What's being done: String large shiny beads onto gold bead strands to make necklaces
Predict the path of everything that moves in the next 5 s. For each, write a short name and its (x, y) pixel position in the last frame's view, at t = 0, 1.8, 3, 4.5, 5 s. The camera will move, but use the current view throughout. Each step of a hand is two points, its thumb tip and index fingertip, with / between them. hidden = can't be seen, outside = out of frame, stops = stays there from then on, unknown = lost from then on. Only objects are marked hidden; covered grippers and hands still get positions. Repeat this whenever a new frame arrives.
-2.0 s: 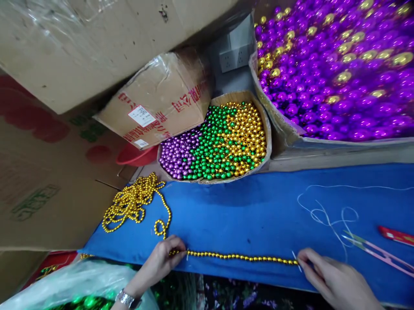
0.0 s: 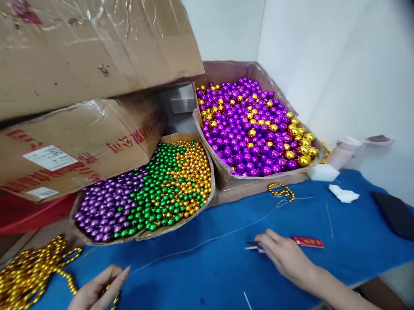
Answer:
short gold bead strand: (281, 190) (292, 222) (301, 217) (295, 217) (295, 216)
pink thread snips: (257, 247) outside (402, 292) (365, 253) (371, 274)
thin white thread: hidden outside (310, 279) (295, 262) (298, 262)
right hand: (265, 244)/(256, 242) outside (389, 298)/(371, 285) (361, 256)/(348, 245) (357, 280)/(344, 270)

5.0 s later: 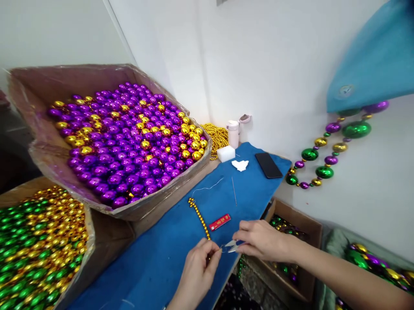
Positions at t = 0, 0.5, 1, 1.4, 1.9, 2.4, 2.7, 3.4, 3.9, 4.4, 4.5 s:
short gold bead strand: (201, 218) (200, 219) (200, 220) (199, 219) (198, 220) (197, 224) stops
pink thread snips: (235, 245) (229, 242) (278, 275) (225, 247) (242, 220) (248, 221) stops
long beading needle: (234, 190) (234, 190) (234, 190) (234, 190) (234, 190) (220, 214) (205, 237) (202, 248) stops
thin white thread: (221, 251) (216, 260) (270, 282) hidden hidden hidden hidden hidden hidden hidden hidden
left hand: (220, 249)/(220, 262) (214, 246)/(212, 257) (212, 245)/(212, 255) (213, 246)/(213, 255) (207, 246)/(207, 257) (196, 245)/(200, 250) (190, 247)/(195, 251) (189, 250)/(194, 255) stops
right hand: (237, 251)/(235, 244) (231, 255)/(233, 242) (280, 291)/(279, 283) (225, 249)/(221, 251) (242, 222)/(237, 214) (230, 200)/(228, 198) (212, 238)/(210, 243) (210, 252)/(207, 258) (212, 251)/(208, 257) (211, 252)/(207, 258) (211, 253)/(208, 261)

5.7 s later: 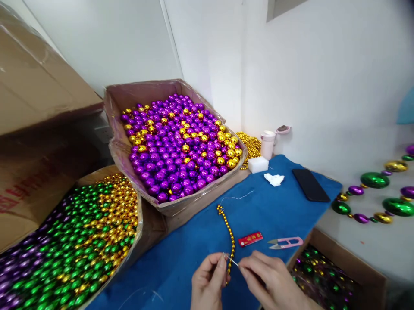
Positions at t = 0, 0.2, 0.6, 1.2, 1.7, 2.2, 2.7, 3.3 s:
short gold bead strand: (231, 235) (231, 235) (231, 235) (231, 235) (231, 235) (219, 225) (196, 201) (160, 258)
long beading needle: (235, 263) (235, 264) (235, 264) (235, 266) (236, 271) (240, 239) (220, 106) (135, 108)
left hand: (227, 258)/(229, 260) (227, 259)/(229, 260) (227, 258)/(229, 262) (227, 259)/(230, 262) (227, 255)/(230, 260) (216, 225)/(218, 231) (168, 189)/(171, 195) (133, 189)/(140, 197)
right hand: (246, 270)/(242, 279) (246, 272)/(241, 280) (245, 272)/(241, 280) (246, 274)/(238, 280) (243, 275)/(235, 284) (229, 239)/(221, 233) (198, 128)/(202, 141) (132, 135)/(156, 152)

